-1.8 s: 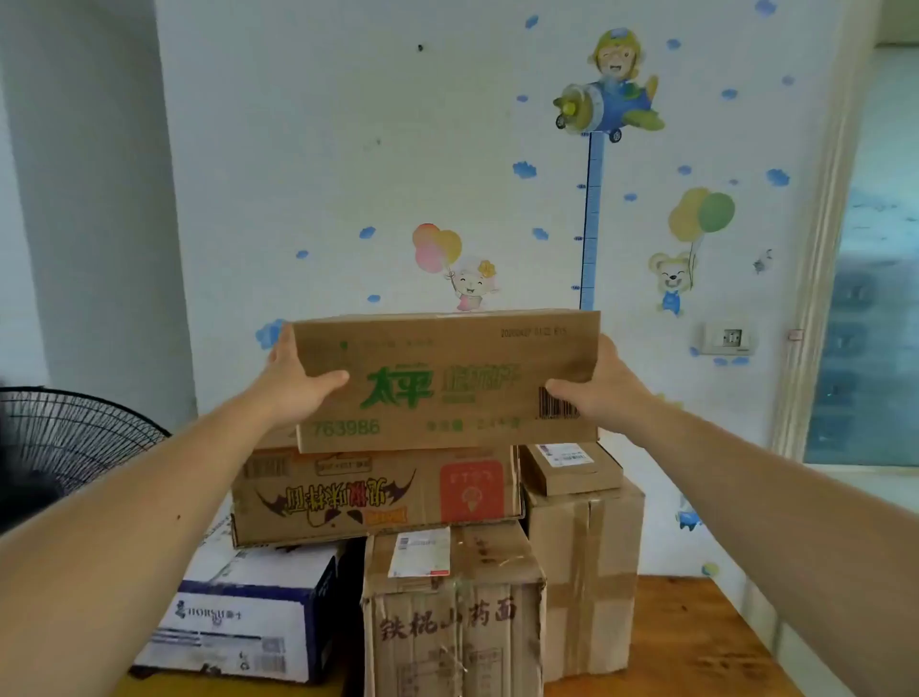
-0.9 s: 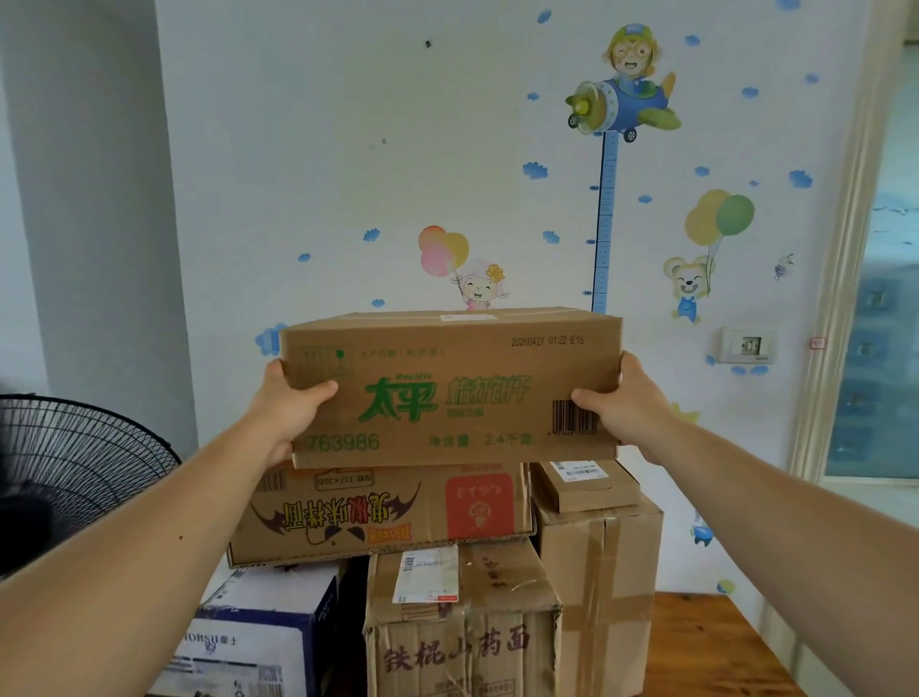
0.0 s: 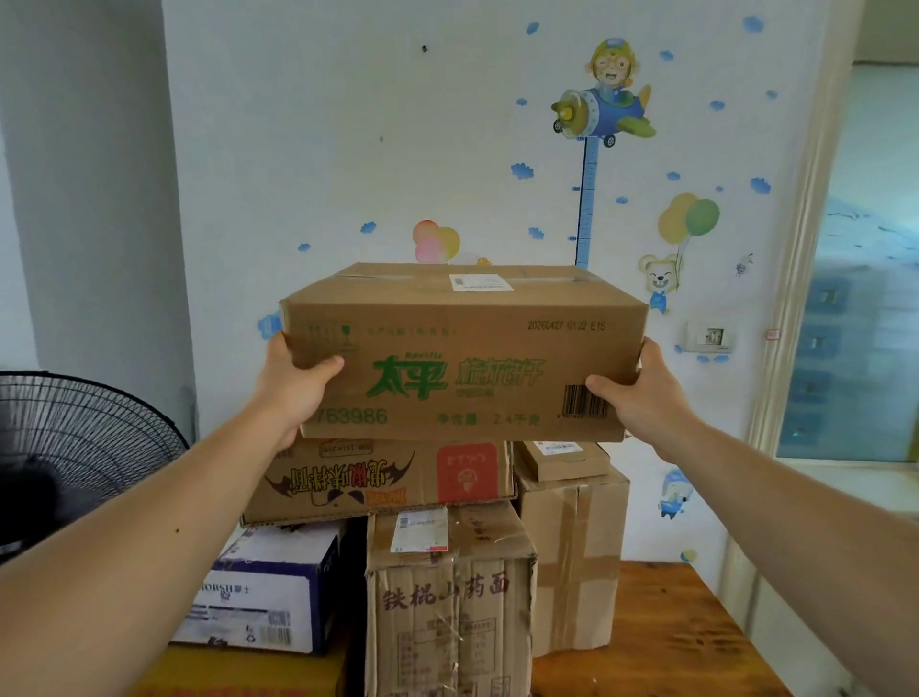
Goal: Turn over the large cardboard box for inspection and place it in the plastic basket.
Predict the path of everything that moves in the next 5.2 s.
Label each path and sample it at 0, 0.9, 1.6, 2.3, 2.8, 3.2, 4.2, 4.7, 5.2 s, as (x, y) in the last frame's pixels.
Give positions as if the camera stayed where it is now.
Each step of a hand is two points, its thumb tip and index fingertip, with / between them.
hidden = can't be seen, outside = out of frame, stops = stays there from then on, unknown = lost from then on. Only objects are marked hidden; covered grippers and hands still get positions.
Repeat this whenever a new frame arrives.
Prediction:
large brown cardboard box with green print: (464, 356) (674, 369) (716, 445) (794, 457) (772, 448) (762, 472) (789, 473) (735, 418) (748, 451)
left hand: (341, 352)/(309, 335) (497, 351)/(444, 298) (485, 449)/(413, 374) (512, 423)/(478, 381) (561, 472)/(465, 374) (540, 455)/(439, 399) (454, 393)/(420, 404) (515, 483)/(401, 444) (511, 517)/(471, 466)
right hand: (590, 373)/(620, 343) (839, 387)/(885, 335) outside outside outside outside outside outside outside

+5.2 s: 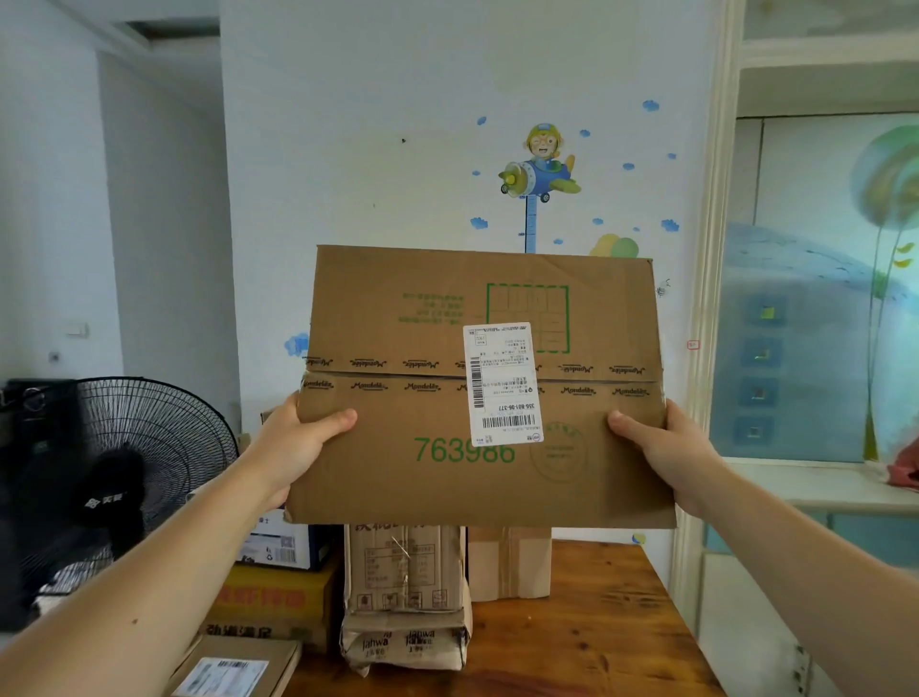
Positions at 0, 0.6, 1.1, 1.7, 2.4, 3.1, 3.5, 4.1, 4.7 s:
large brown cardboard box with green print: (482, 388) (480, 400) (476, 406) (482, 431) (479, 489) (483, 441) (481, 442) (478, 436) (479, 432)
left hand: (356, 410)/(350, 394) (347, 384)/(336, 389) (337, 379)/(329, 386) (354, 407)/(337, 383) (348, 386)/(324, 377) (314, 368)/(353, 388) (360, 415)/(334, 412) (363, 429)/(348, 402) (363, 422)/(348, 399)
right hand: (604, 413)/(623, 404) (601, 407)/(621, 406) (600, 408)/(621, 399) (607, 418)/(635, 387) (612, 428)/(636, 385) (643, 396)/(647, 393) (602, 417)/(629, 417) (597, 436)/(621, 428) (597, 429)/(625, 424)

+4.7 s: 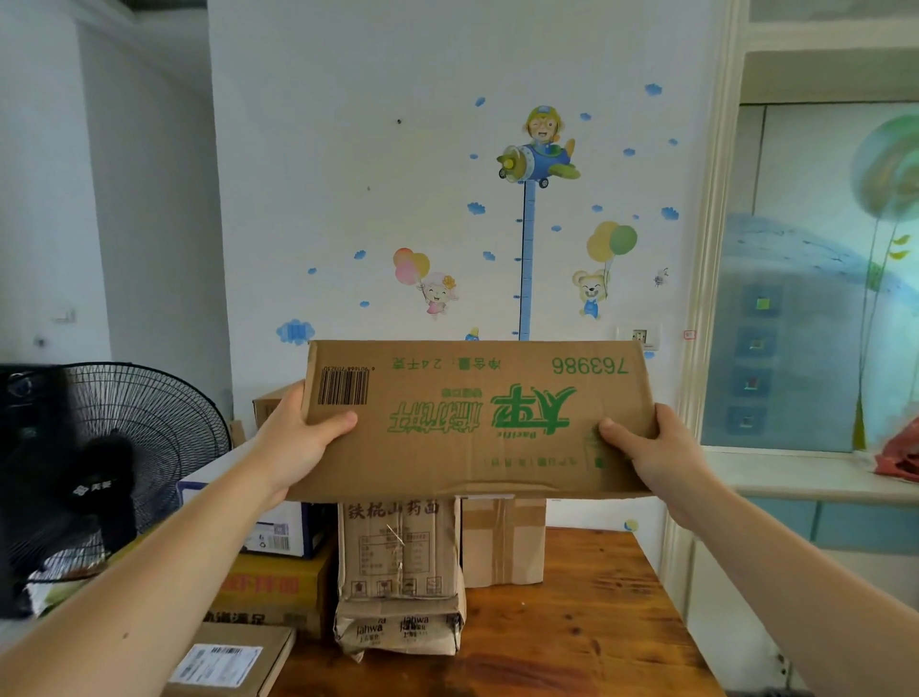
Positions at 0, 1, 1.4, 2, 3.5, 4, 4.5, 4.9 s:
large brown cardboard box with green print: (477, 420) (473, 452) (477, 478) (470, 484) (418, 442) (410, 440) (414, 440) (436, 427)
left hand: (358, 409)/(343, 386) (354, 428)/(355, 392) (349, 404)/(356, 390) (350, 433)/(340, 396) (297, 389)/(237, 357) (296, 385)/(253, 357) (317, 369)/(258, 339) (392, 357)/(365, 329)
right hand: (597, 418)/(624, 413) (597, 442)/(618, 413) (608, 415)/(630, 411) (590, 411)/(624, 375) (596, 386)/(572, 397) (579, 388)/(573, 393) (575, 394)/(553, 385) (492, 432)/(540, 357)

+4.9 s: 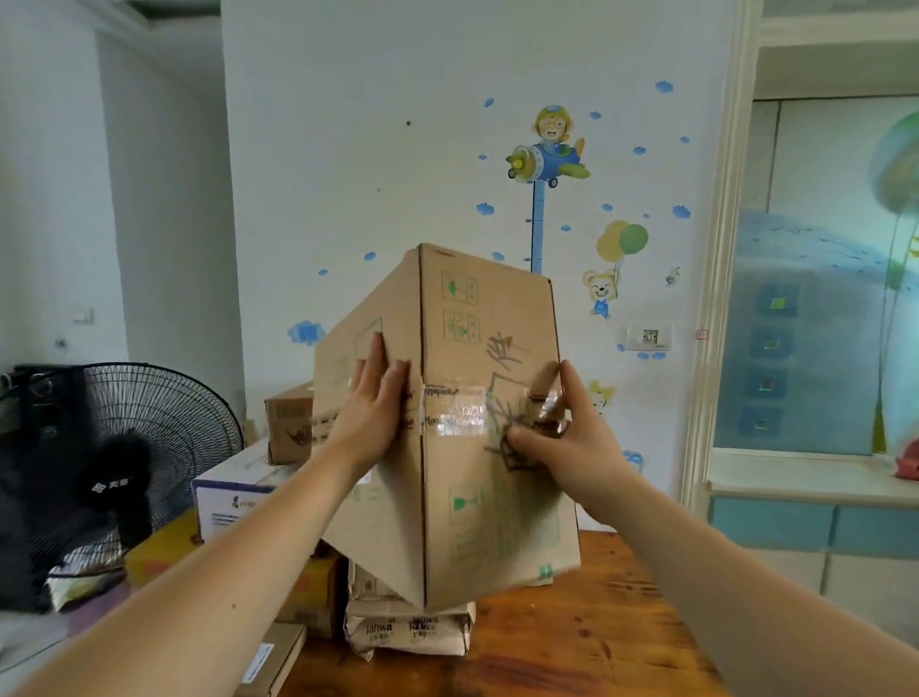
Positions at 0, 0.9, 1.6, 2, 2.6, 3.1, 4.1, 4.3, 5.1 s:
large brown cardboard box with green print: (445, 427) (484, 409) (488, 382) (488, 373) (471, 396) (461, 408) (446, 392) stops
left hand: (401, 356)/(375, 329) (420, 361)/(426, 339) (446, 390)/(435, 351) (448, 441)/(447, 348) (404, 350)/(412, 357) (402, 372)/(403, 357) (403, 366)/(365, 338) (399, 366)/(370, 341) (335, 364)/(329, 356)
right hand: (501, 431)/(549, 357) (525, 370)/(553, 340) (529, 403)/(532, 356) (521, 450)/(534, 357) (542, 369)/(541, 377) (529, 392)/(528, 358) (536, 384)/(529, 350) (535, 380)/(525, 361) (564, 384)/(565, 381)

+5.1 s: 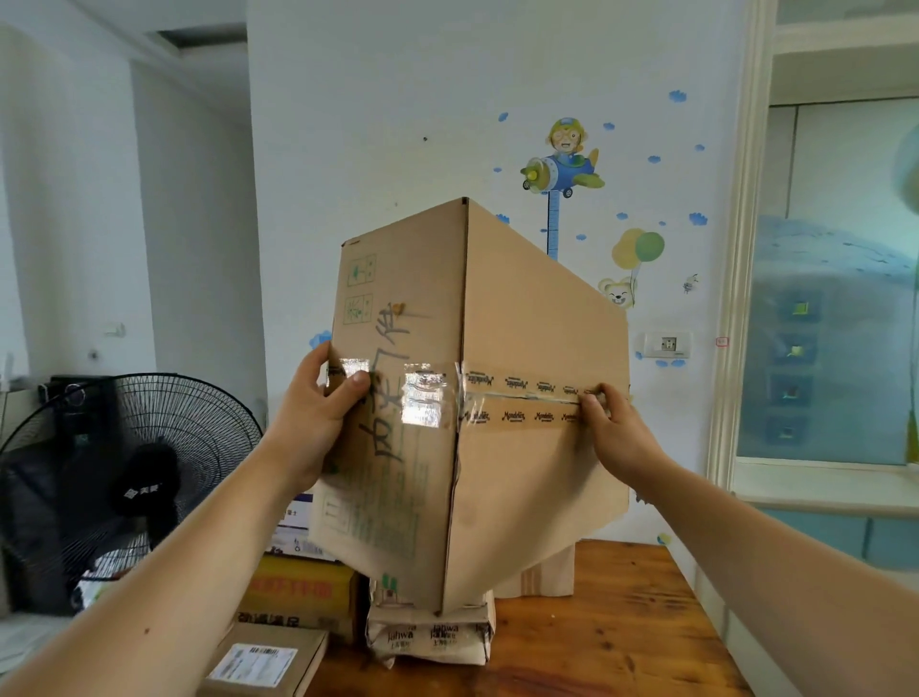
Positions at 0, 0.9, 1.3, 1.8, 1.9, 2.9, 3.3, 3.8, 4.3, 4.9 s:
large brown cardboard box with green print: (467, 407) (484, 415) (500, 424) (484, 426) (482, 426) (482, 475) (480, 443) (476, 446) (461, 444) (450, 446)
left hand: (362, 373)/(356, 366) (352, 361)/(356, 343) (378, 389)/(379, 357) (361, 399)/(328, 366) (361, 401)/(328, 366) (342, 382)/(321, 380) (358, 430)/(338, 390) (352, 418)/(326, 382) (331, 407)/(296, 376) (309, 408)/(280, 378)
right hand: (583, 392)/(584, 389) (612, 429)/(645, 429) (614, 431)/(648, 422) (612, 410)/(625, 404) (613, 408)/(627, 403) (626, 382)/(623, 395) (613, 416)/(625, 414) (608, 420)/(615, 411) (651, 395)/(618, 400) (626, 388)/(595, 405)

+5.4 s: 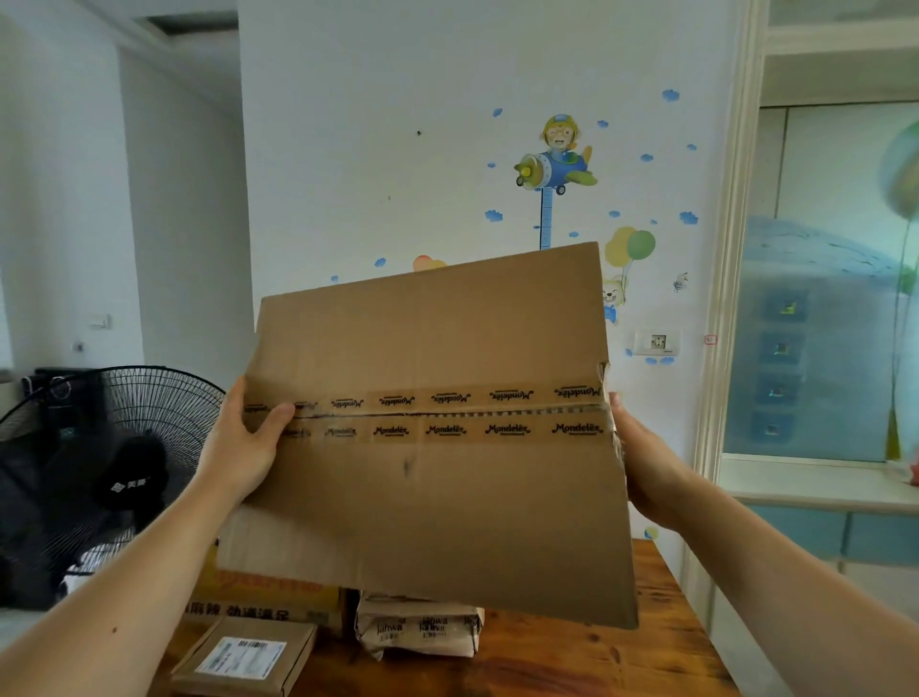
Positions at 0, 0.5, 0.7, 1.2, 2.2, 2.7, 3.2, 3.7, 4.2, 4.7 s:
large brown cardboard box with green print: (434, 431) (440, 430) (443, 432) (446, 431) (502, 410) (497, 416) (498, 436) (493, 420) (496, 424) (500, 427)
left hand: (291, 399)/(257, 374) (316, 389)/(261, 358) (324, 387)/(267, 356) (331, 379)/(276, 350) (457, 386)/(446, 349) (435, 337)/(424, 316) (431, 339)/(427, 335) (414, 312)/(409, 327) (439, 337)/(421, 330) (461, 410)/(444, 359)
right hand: (596, 389)/(575, 406) (598, 385)/(585, 406) (608, 383)/(593, 400) (605, 378)/(597, 380) (538, 389)/(570, 380) (533, 409)/(556, 378) (523, 424)/(539, 399) (517, 426)/(536, 390) (521, 415)/(543, 387) (533, 427)/(552, 376)

